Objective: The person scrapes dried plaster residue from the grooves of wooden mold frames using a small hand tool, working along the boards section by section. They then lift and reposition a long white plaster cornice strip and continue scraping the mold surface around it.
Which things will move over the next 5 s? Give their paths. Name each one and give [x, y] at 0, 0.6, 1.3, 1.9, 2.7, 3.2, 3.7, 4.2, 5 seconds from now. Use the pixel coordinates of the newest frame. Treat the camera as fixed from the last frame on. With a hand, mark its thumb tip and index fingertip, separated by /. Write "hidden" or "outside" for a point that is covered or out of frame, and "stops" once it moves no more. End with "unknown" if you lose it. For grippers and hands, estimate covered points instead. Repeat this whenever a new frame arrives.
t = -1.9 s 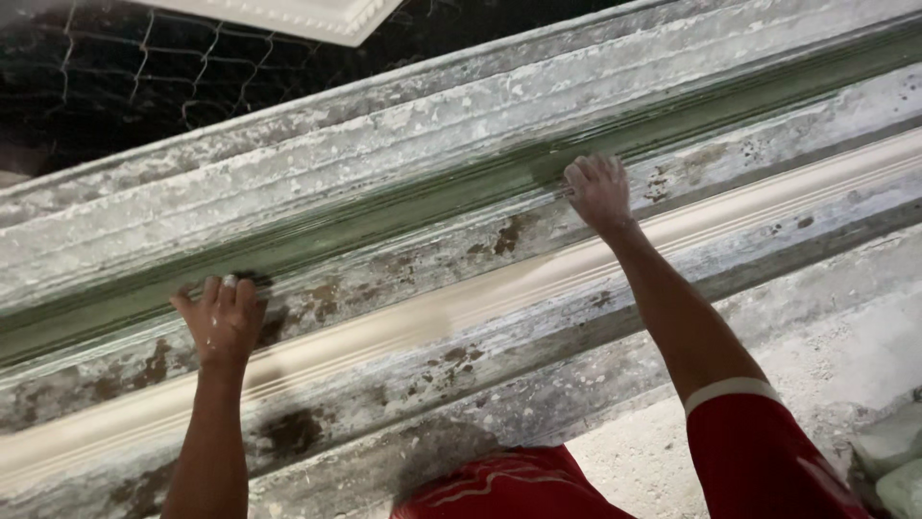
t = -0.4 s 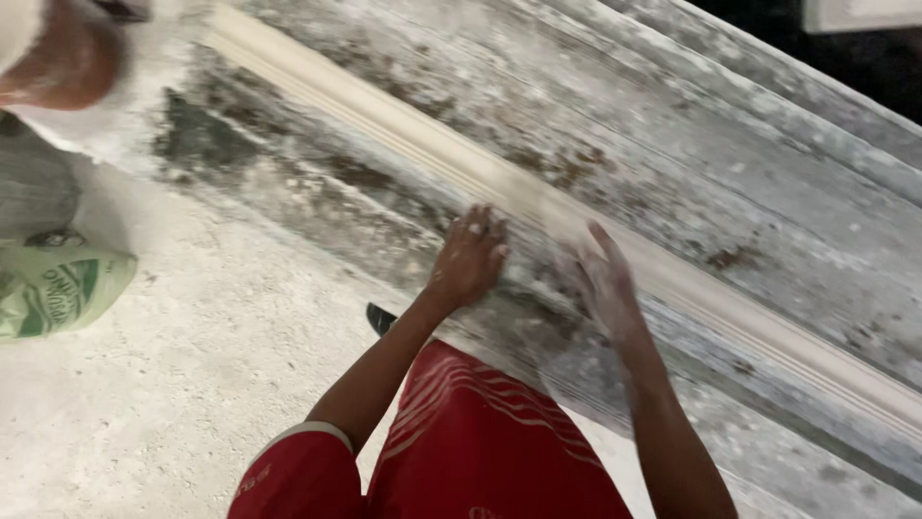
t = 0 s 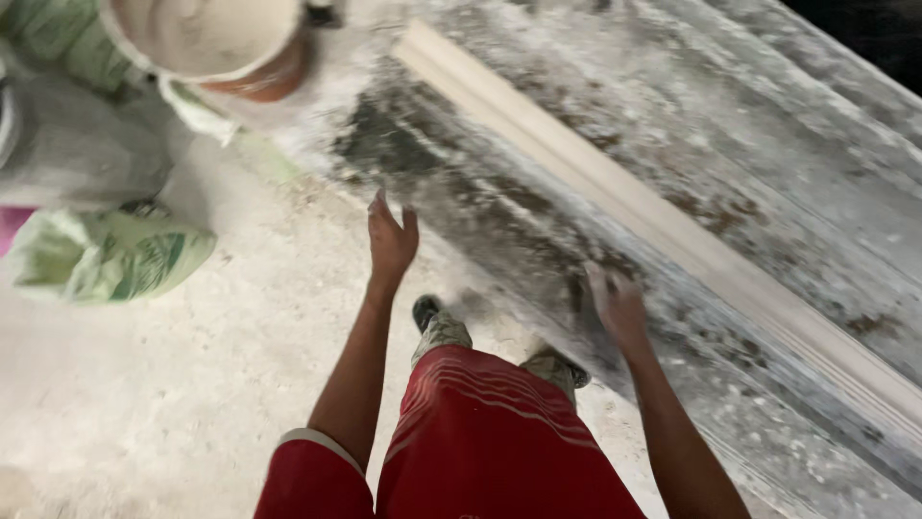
left hand: [410, 207]/[383, 188] [366, 165]/[368, 172] [408, 148]/[395, 164] [373, 178]/[370, 184] [380, 171]/[380, 186] [393, 147]/[392, 157] [375, 177]/[368, 177] [354, 178]/[361, 190] [366, 185]/[369, 192]
right hand: [593, 271]/[596, 269] [431, 149]/[450, 145] [447, 163]/[470, 158] [380, 110]/[398, 112] [402, 120]/[413, 121] [399, 125]/[415, 125] [393, 119]/[400, 121] [387, 122]/[401, 129] [395, 128]/[403, 133]

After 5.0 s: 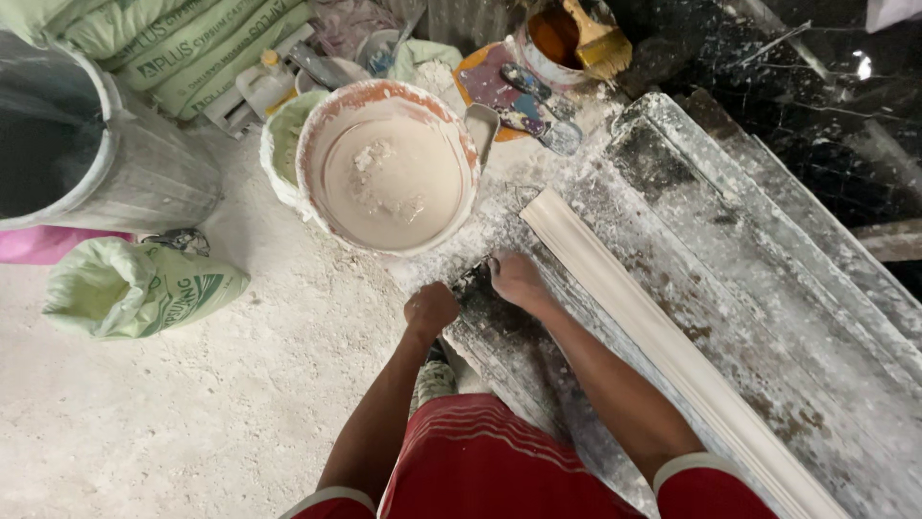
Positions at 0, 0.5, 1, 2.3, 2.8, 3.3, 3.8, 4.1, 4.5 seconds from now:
left hand: [448, 303]/[446, 308] [445, 303]/[445, 310] [446, 300]/[444, 306] [481, 294]/[470, 287] [483, 297]/[472, 292] [448, 292]/[451, 295] [458, 287]/[458, 300] [465, 283]/[465, 293] [446, 287]/[436, 288]
right hand: [490, 260]/[493, 261] [489, 266]/[494, 263] [491, 264]/[498, 265] [495, 259]/[513, 261] [494, 257]/[511, 259] [490, 259]/[501, 258] [490, 259]/[506, 260] [493, 260]/[507, 261] [487, 252]/[487, 253]

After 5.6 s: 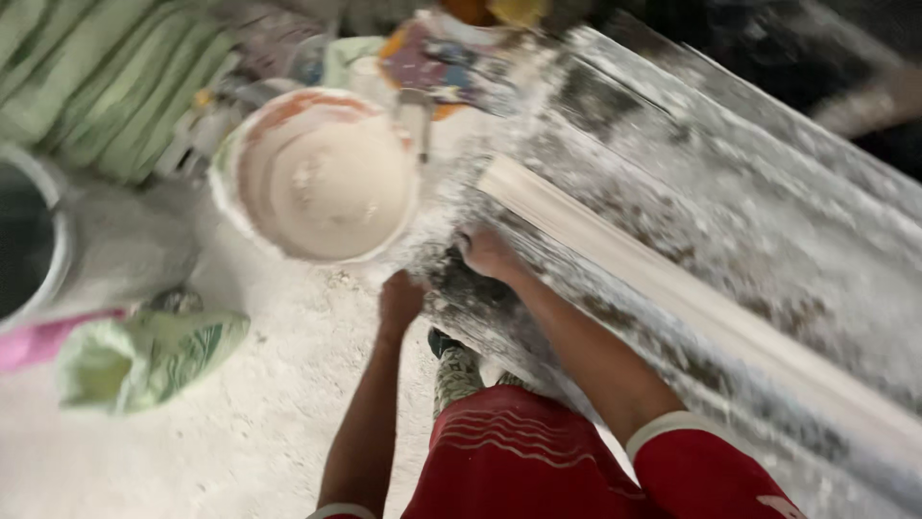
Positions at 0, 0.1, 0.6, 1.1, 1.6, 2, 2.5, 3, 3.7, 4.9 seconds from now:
left hand: [424, 278]/[410, 277] [421, 279]/[405, 277] [612, 375]/[616, 359] outside outside outside outside outside outside outside
right hand: [455, 235]/[456, 233] [472, 252]/[471, 242] [744, 518]/[763, 514] outside outside outside outside outside outside outside

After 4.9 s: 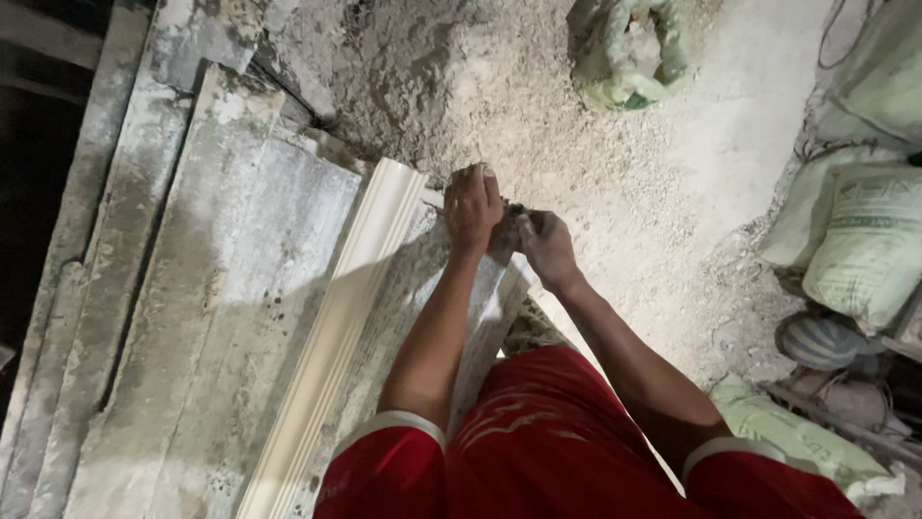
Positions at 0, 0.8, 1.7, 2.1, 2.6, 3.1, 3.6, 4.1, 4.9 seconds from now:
left hand: [495, 151]/[488, 149] [495, 152]/[485, 139] [496, 183]/[477, 170] [498, 194]/[480, 172] [494, 186]/[482, 168] [499, 192]/[481, 167] [498, 190]/[481, 162] [488, 166]/[479, 142] [485, 165]/[478, 146]
right hand: [519, 211]/[515, 222] [518, 204]/[523, 214] [551, 160]/[516, 186] [550, 161]/[518, 190] [549, 159]/[516, 192] [544, 161]/[519, 192] [544, 160]/[520, 191] [535, 187]/[517, 202] [517, 212]/[506, 206]

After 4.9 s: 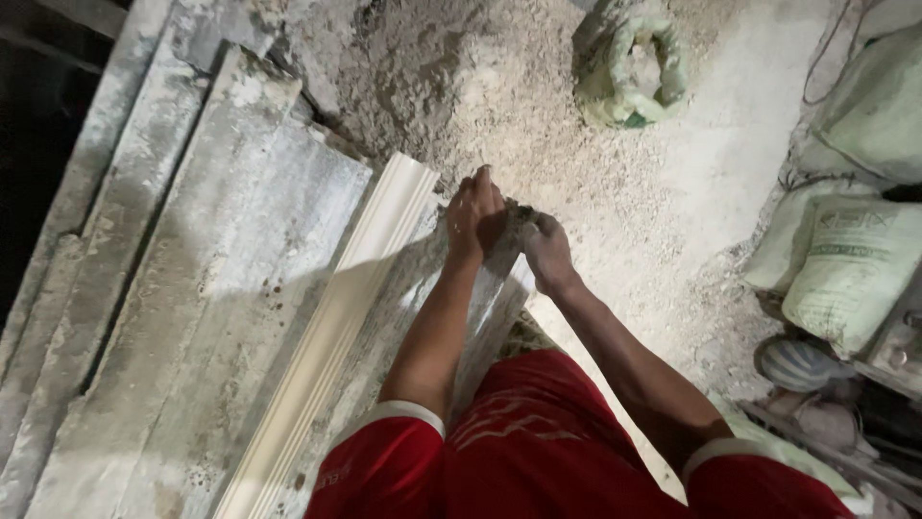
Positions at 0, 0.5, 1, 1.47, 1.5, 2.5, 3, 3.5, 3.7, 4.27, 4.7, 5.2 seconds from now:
left hand: [496, 169]/[490, 151] [498, 163]/[486, 156] [512, 182]/[493, 184] [519, 187]/[496, 183] [519, 187]/[496, 183] [473, 179]/[470, 144] [468, 180]/[471, 144] [409, 342]/[384, 328] [329, 473]/[301, 478] outside [401, 466]/[395, 456] outside/[298, 513]
right hand: [521, 219]/[510, 213] [524, 204]/[520, 221] [527, 203]/[518, 213] [530, 200]/[519, 214] [531, 200]/[520, 215] [520, 197]/[509, 199] [515, 192]/[510, 198] [527, 183]/[547, 162] [455, 238]/[458, 236] [348, 428]/[374, 408] [336, 404]/[319, 399] [367, 428]/[356, 426]

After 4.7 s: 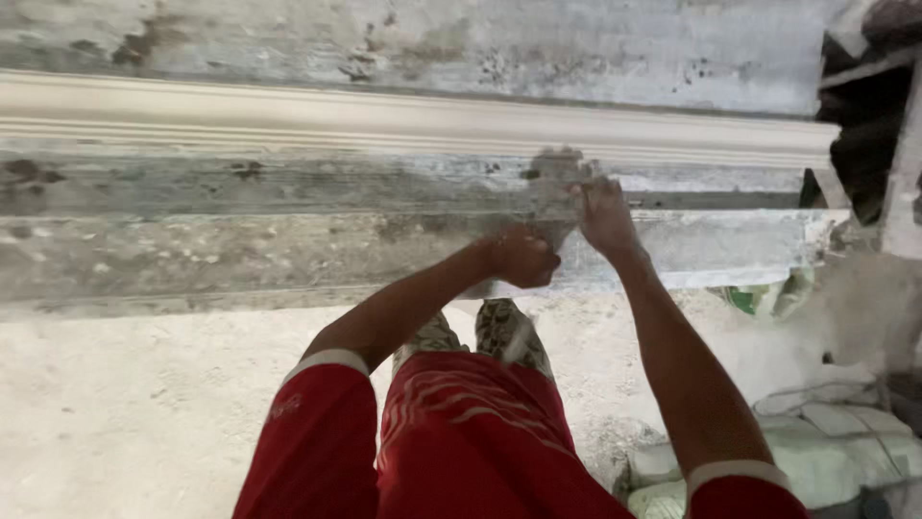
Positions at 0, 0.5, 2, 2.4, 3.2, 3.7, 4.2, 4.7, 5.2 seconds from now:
thin gray-green scraper strip: hidden hidden hidden hidden [666, 147] [666, 147] [683, 142] [800, 114] hidden
left hand: [565, 274]/[565, 264] [454, 223]/[443, 201] [441, 328]/[442, 318] [445, 302]/[440, 295] [428, 284]/[425, 276] [359, 228]/[346, 205] [372, 215]/[359, 209] [414, 194]/[405, 182] [314, 196]/[289, 174]
right hand: [584, 187]/[580, 169] [558, 226]/[553, 215] [453, 209]/[472, 222] [463, 213]/[480, 230] [467, 217]/[473, 209] [460, 202]/[473, 219] [647, 164]/[658, 163] [767, 139]/[766, 151] [537, 102]/[523, 93]

